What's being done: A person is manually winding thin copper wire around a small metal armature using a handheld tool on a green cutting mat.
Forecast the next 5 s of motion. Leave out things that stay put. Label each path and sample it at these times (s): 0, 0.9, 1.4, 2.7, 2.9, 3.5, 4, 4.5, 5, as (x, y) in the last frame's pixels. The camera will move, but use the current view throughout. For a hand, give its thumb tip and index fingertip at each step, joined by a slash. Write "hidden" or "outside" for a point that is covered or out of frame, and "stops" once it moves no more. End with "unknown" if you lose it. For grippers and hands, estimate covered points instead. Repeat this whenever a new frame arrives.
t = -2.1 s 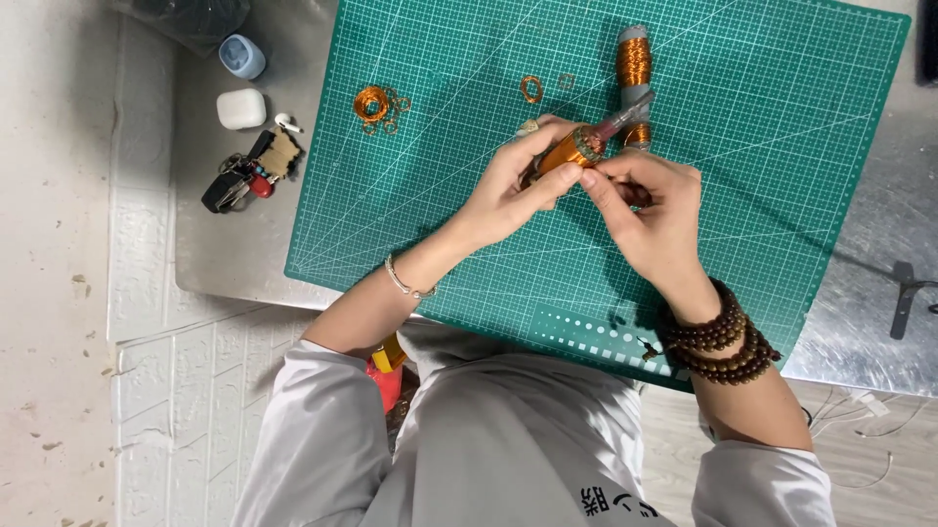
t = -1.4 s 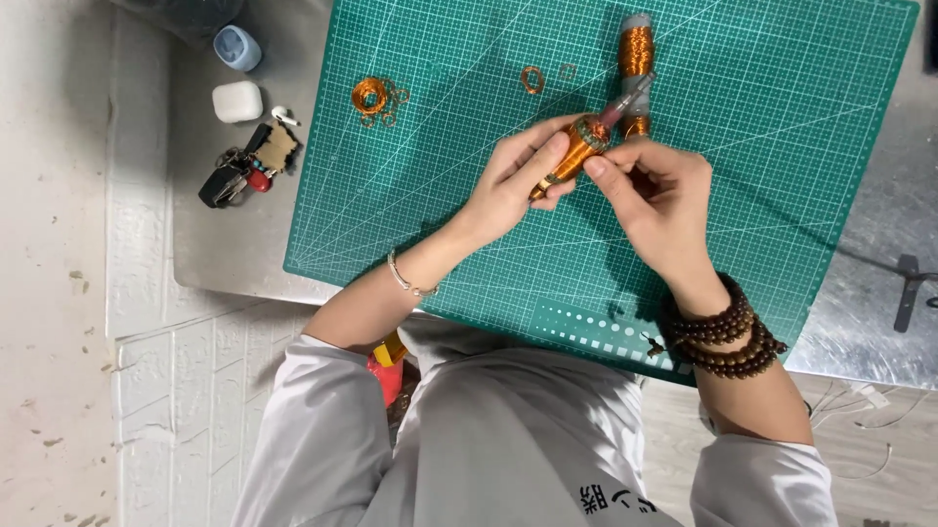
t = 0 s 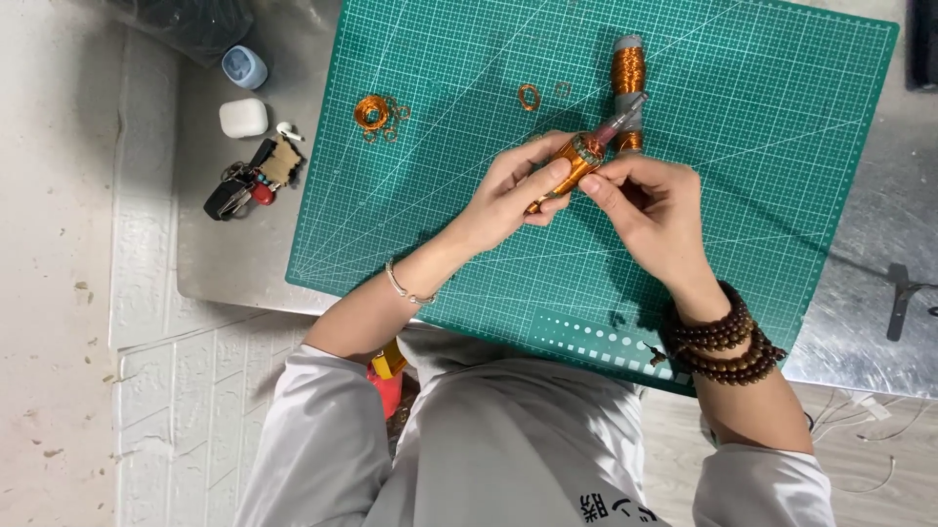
left hand: (568, 166)/(598, 144) (577, 171)/(586, 123) (563, 159)/(590, 129) (574, 178)/(590, 135) (573, 170)/(592, 130) (569, 167)/(588, 135) (565, 153)/(584, 125) stops
right hand: (584, 170)/(582, 191) (578, 164)/(579, 186) (583, 166)/(582, 183) (579, 165)/(578, 182) (573, 164)/(574, 183) (582, 163)/(579, 190) (580, 165)/(578, 194) (589, 169)/(586, 169) (582, 183)/(585, 176)

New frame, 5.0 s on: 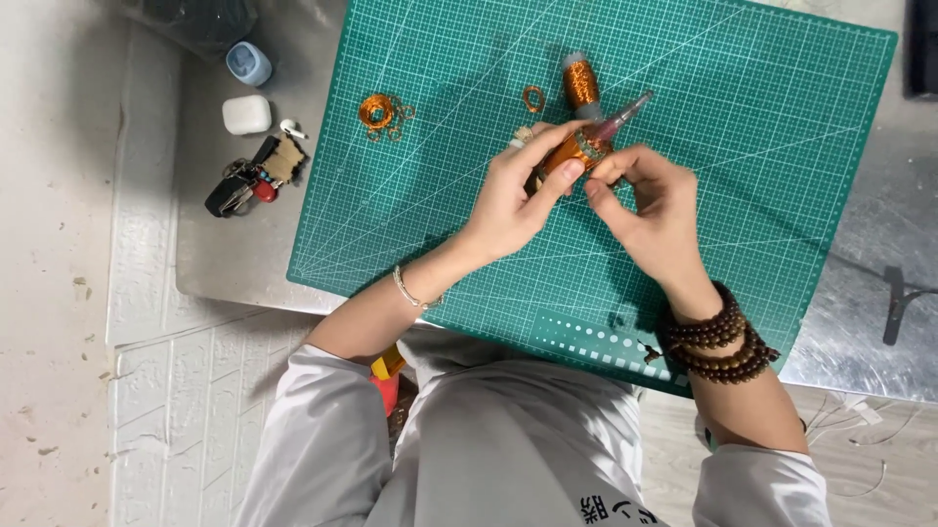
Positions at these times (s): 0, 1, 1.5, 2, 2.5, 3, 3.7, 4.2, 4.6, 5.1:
copper-wound armature with pointed shaft: (585, 146) (580, 153) (544, 139) (477, 153) (394, 185) (338, 132) (211, 79) (537, 123) (581, 132) (580, 153)
gray spool of copper wire: (585, 100) (585, 100) (590, 123) (587, 121) (581, 154) (574, 175) (588, 164) (628, 145) stops
left hand: (573, 165)/(585, 120) (567, 176)/(579, 129) (533, 166)/(541, 106) (463, 184)/(476, 120) (374, 228)/(389, 145) (322, 167)/(322, 93) (181, 104)/(225, 45) (531, 142)/(544, 95) (567, 147)/(584, 114) (564, 154)/(593, 130)
right hand: (585, 183)/(588, 176) (626, 173)/(620, 188) (647, 155)/(642, 175) (638, 153)/(635, 171) (642, 151)/(638, 168) (672, 131)/(666, 150) (681, 124)/(677, 136) (586, 175)/(604, 112) (597, 158)/(598, 153) (589, 162)/(595, 166)

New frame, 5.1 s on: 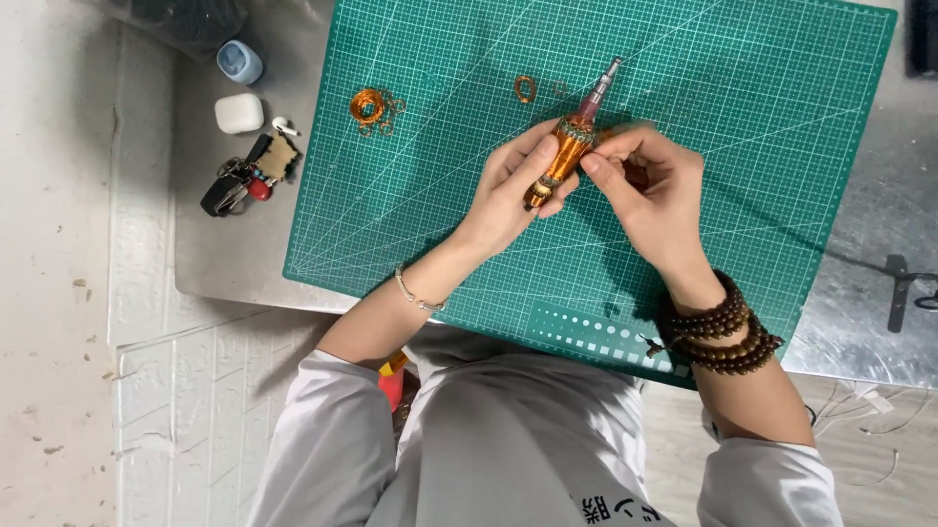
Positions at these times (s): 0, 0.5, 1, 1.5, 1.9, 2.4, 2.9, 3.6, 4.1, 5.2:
left hand: (556, 145)/(585, 120) (555, 149)/(593, 130) (553, 160)/(592, 136) (557, 166)/(594, 150) (555, 151)/(593, 130) (557, 158)/(595, 137) (557, 155)/(582, 130) (558, 155)/(593, 145) (569, 158)/(585, 132) (571, 167)/(587, 160)
right hand: (581, 152)/(587, 156) (578, 157)/(586, 160) (577, 161)/(584, 163) (573, 168)/(584, 167) (569, 166)/(579, 171) (574, 164)/(584, 168) (558, 168)/(571, 174) (573, 169)/(584, 175) (572, 160)/(576, 175) (577, 168)/(583, 180)

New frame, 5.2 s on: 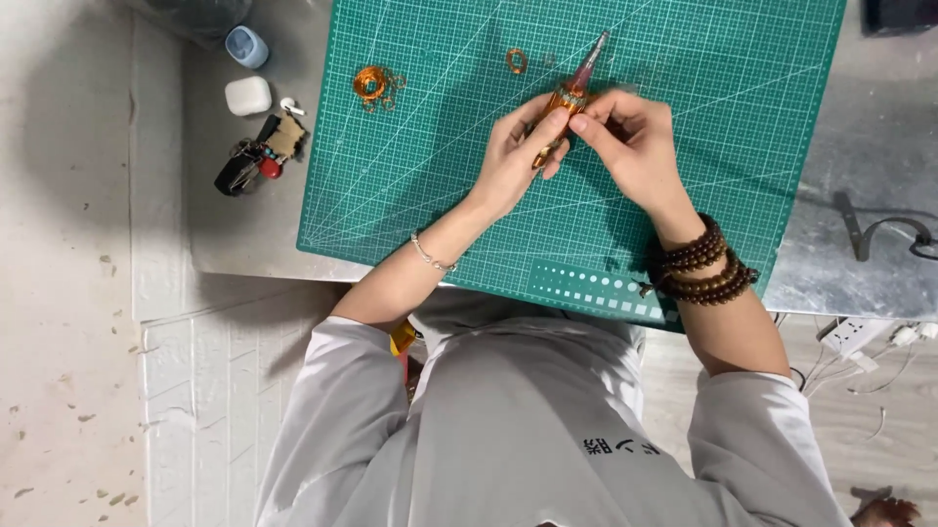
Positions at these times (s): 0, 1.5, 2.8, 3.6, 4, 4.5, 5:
left hand: (565, 117)/(580, 112) (550, 111)/(581, 95) (552, 114)/(585, 115) (549, 105)/(573, 108) (558, 114)/(584, 96) (564, 123)/(585, 105) (550, 111)/(581, 110)

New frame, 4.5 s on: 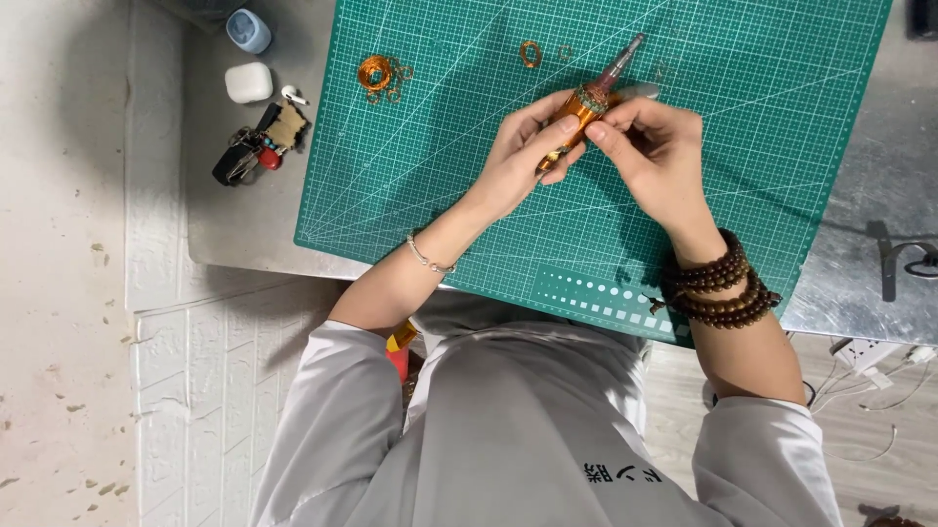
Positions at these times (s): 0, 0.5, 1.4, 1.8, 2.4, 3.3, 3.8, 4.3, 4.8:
left hand: (577, 124)/(600, 105) (562, 110)/(596, 111) (570, 117)/(597, 116) (560, 108)/(594, 100) (570, 117)/(591, 98) (569, 117)/(593, 100) (566, 110)/(592, 89) (554, 113)/(585, 93) (553, 106)/(580, 84)

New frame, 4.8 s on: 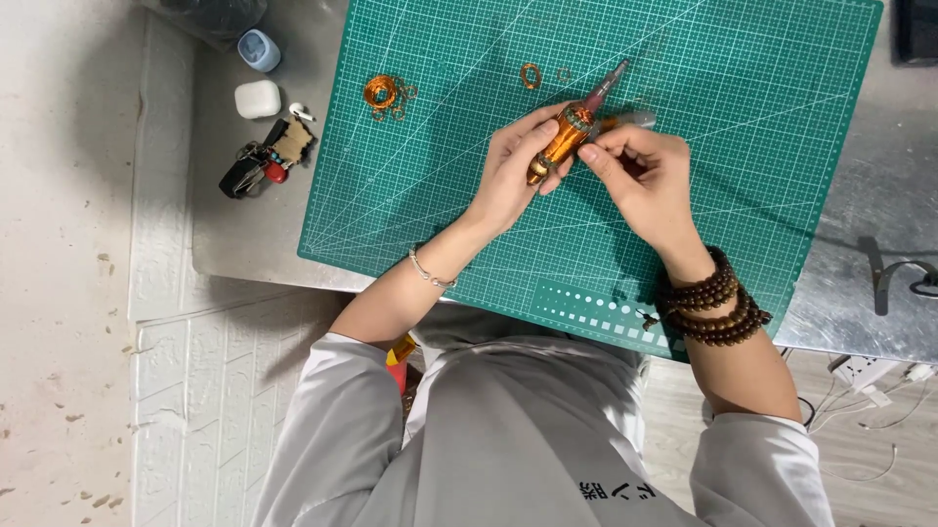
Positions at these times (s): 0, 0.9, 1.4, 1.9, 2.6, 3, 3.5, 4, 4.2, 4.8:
copper-wound armature with pointed shaft: (572, 129) (569, 125) (565, 126) (561, 124) (556, 117) (558, 111) (562, 119) stops
left hand: (552, 128)/(578, 108) (548, 123)/(580, 106) (545, 113)/(575, 103) (548, 120)/(570, 95) (549, 122)/(562, 77) (561, 128)/(564, 84) (571, 136)/(567, 88) (553, 125)/(574, 93) (549, 122)/(576, 93) (545, 116)/(567, 88)
right hand: (580, 143)/(584, 160) (586, 139)/(589, 153) (590, 143)/(591, 149) (607, 132)/(607, 135) (628, 115)/(626, 123) (616, 123)/(626, 83) (581, 138)/(580, 141) (589, 135)/(588, 141) (588, 137)/(588, 141) (594, 136)/(594, 136)

